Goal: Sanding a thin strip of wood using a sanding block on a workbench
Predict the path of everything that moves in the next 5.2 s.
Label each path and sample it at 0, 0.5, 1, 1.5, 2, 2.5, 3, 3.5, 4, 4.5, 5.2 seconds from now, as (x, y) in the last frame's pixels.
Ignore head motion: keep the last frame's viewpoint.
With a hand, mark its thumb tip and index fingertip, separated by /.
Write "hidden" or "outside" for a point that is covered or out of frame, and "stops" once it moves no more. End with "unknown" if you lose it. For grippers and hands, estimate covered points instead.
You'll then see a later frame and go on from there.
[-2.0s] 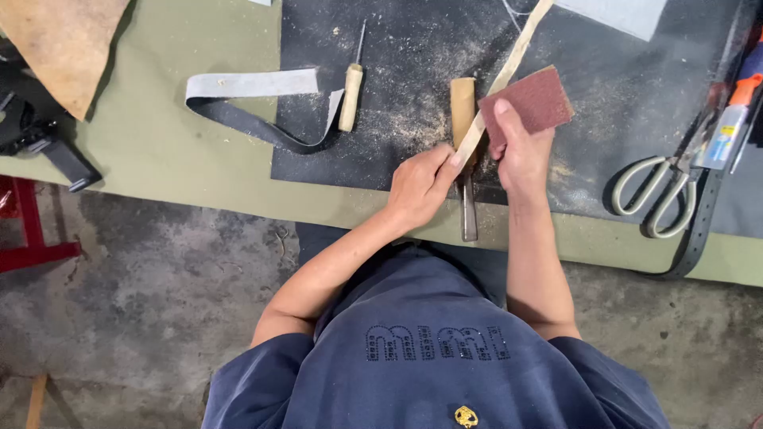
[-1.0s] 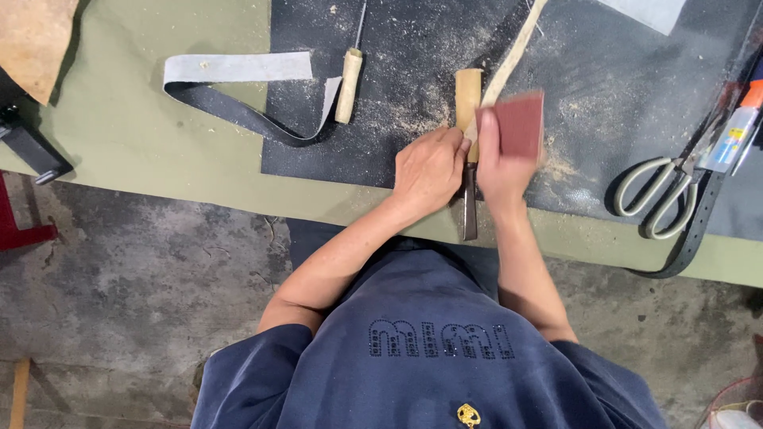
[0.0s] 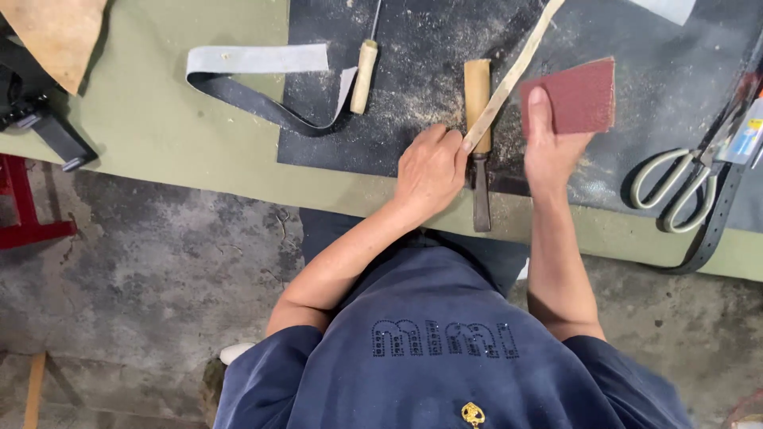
thin pale wooden strip: (505, 87) (513, 77) (512, 70) (527, 84) (519, 78) (520, 75) (515, 78) (513, 77) (507, 82) (508, 86) (513, 82)
reddish-brown sanding block: (569, 100) (522, 135) (530, 99) (535, 125) (527, 111) (530, 124) (523, 140) (530, 117) (518, 145) (525, 124) (526, 127)
left hand: (464, 144)/(453, 159) (480, 127)/(464, 144) stops
right hand: (530, 97)/(563, 86) (495, 127)/(502, 128) (510, 96)/(517, 86) (505, 112)/(515, 101) (499, 105)/(515, 100) (498, 117)/(515, 112) (496, 133)/(501, 132) (502, 111)/(516, 111) (497, 136)/(505, 129) (497, 115)/(512, 112) (497, 117)/(514, 113)

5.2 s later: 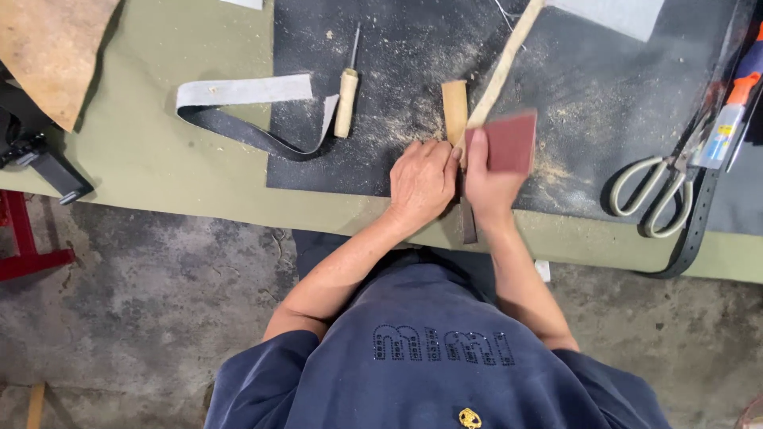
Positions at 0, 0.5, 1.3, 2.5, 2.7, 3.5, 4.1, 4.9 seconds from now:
thin pale wooden strip: (486, 102) (472, 117) (477, 106) (471, 106) (475, 109) (465, 122) (468, 114) (484, 121)
reddish-brown sanding block: (502, 144) (532, 128) (495, 146) (514, 133) (516, 145) (505, 119) (525, 118) (514, 178)
left hand: (458, 150)/(444, 166) (441, 178)/(424, 189) (452, 150)/(439, 167) (467, 163)/(444, 132) (459, 162)/(450, 154) (454, 148)/(448, 158) (447, 148)/(442, 163) (472, 152)/(466, 136)
right hand: (474, 135)/(490, 132) (501, 123)/(510, 119) (474, 142)/(479, 132) (481, 129)/(502, 115) (488, 139)/(504, 124) (487, 118)/(495, 109) (508, 104)/(498, 117) (493, 167)/(485, 168)

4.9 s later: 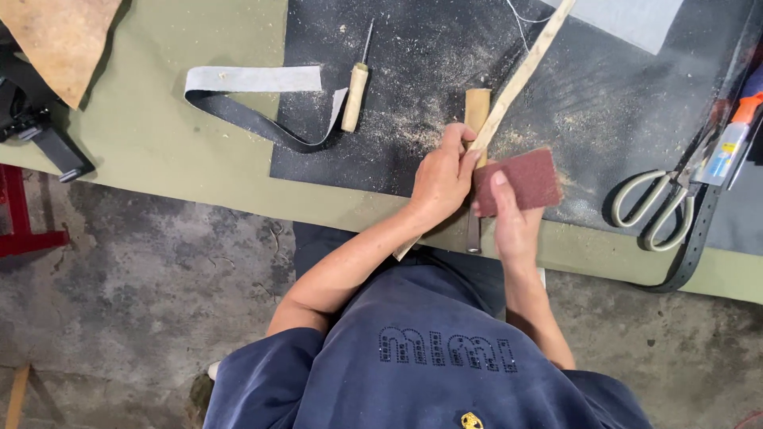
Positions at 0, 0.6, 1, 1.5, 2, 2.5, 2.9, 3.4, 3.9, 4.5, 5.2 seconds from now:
thin pale wooden strip: (490, 124) (483, 126) (481, 131) (482, 130) (477, 134) (480, 133) (473, 134) (478, 162) (481, 157) (483, 141) (480, 139)
reddish-brown sanding block: (517, 182) (519, 165) (522, 137) (513, 164) (527, 123) (558, 121) (557, 128) (543, 135) (613, 102) (516, 156) (572, 137)
left hand: (477, 154)/(472, 139) (470, 157)/(455, 172) (469, 155)/(455, 174) (469, 154)/(454, 174) (469, 155)/(454, 173) (464, 160)/(452, 176) (442, 163)/(437, 178) (453, 176)/(453, 187) (448, 177)/(452, 191) (475, 152)/(462, 166) (478, 166)/(465, 145)
right hand: (497, 171)/(488, 171) (493, 159)/(499, 150) (499, 129)/(509, 124) (489, 151)/(502, 147) (500, 114)/(518, 113) (546, 104)/(543, 111) (549, 114)/(532, 113) (537, 124)/(510, 124) (599, 88)/(594, 84) (500, 141)/(497, 142) (545, 123)/(571, 117)

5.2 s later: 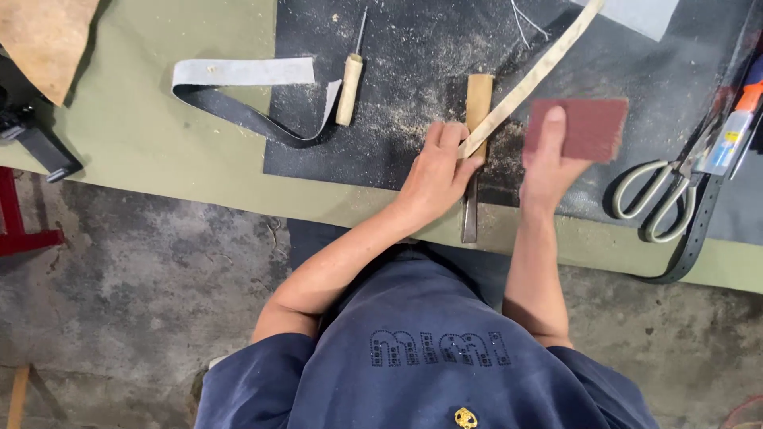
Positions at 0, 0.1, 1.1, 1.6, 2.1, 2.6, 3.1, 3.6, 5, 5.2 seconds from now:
reddish-brown sanding block: (576, 130) (590, 146) (526, 126) (515, 142) (521, 126) (509, 144) (513, 125) (540, 133) (526, 166) (548, 170)
left hand: (478, 160)/(466, 139) (471, 153)/(467, 149) (470, 142)/(471, 162) (467, 139)/(466, 157) (470, 139)/(466, 155) (468, 140)/(468, 162) (468, 141)/(462, 157) (466, 140)/(463, 159) (488, 169)/(480, 140) (476, 166)/(475, 147)
right hand: (548, 116)/(574, 109) (579, 124)/(579, 125) (503, 114)/(519, 111) (494, 123)/(502, 124) (503, 112)/(507, 113) (493, 125)/(496, 126) (502, 119)/(504, 118) (518, 121)/(532, 108) (471, 215)/(485, 202) (530, 163)/(525, 162)

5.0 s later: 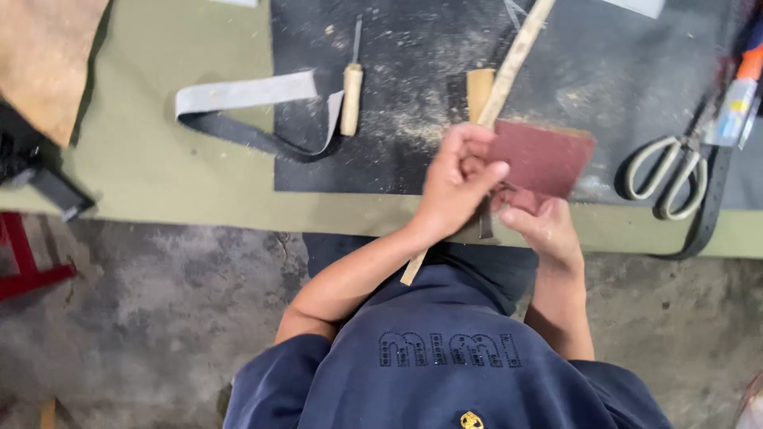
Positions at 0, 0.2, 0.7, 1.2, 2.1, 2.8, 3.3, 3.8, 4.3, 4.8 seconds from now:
reddish-brown sanding block: (538, 158) (559, 160) (528, 145) (534, 100) (522, 144) (543, 130) (527, 135) (531, 87) (560, 121) (557, 153)
left hand: (500, 165)/(489, 137) (489, 163)/(486, 144) (485, 142)/(470, 154) (483, 140)/(469, 154) (482, 144)/(467, 159) (483, 144)/(468, 159) (485, 146)/(470, 159) (485, 145)/(470, 157) (484, 146)/(468, 159) (484, 153)/(471, 171)
right hand: (487, 211)/(499, 197) (541, 154)/(535, 154) (503, 142)/(509, 139) (512, 104)/(521, 99) (499, 141)/(504, 134) (525, 122)/(527, 113) (500, 131)/(505, 131) (509, 93)/(511, 93) (544, 113)/(533, 113) (534, 141)/(513, 166)

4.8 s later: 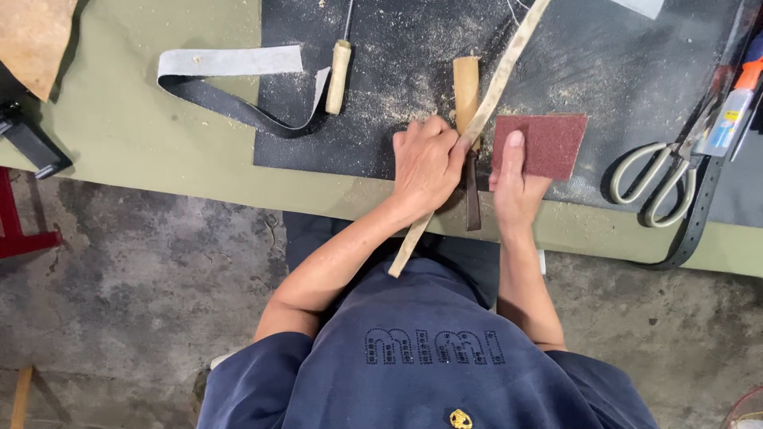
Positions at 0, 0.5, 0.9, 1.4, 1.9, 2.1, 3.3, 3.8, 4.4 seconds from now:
thin pale wooden strip: (475, 126) (476, 113) (480, 110) (478, 115) (454, 144) (462, 140) (467, 130) stops
reddish-brown sanding block: (539, 145) (521, 126) (511, 137) (536, 133) (528, 115) (524, 113) (521, 119) (507, 142) (523, 98)
left hand: (467, 141)/(453, 160) (468, 129)/(454, 151) (467, 132)/(453, 150) (469, 131)/(454, 152) (432, 160)/(421, 172) (458, 145)/(447, 158) (466, 136)/(452, 152) stops
right hand: (516, 131)/(495, 156) (490, 121)/(501, 116) (482, 127)/(491, 121) (509, 127)/(529, 111) (500, 114)/(505, 108) (498, 115)/(507, 107) (494, 116)/(501, 107) (479, 136)/(487, 134) (493, 99)/(506, 95)

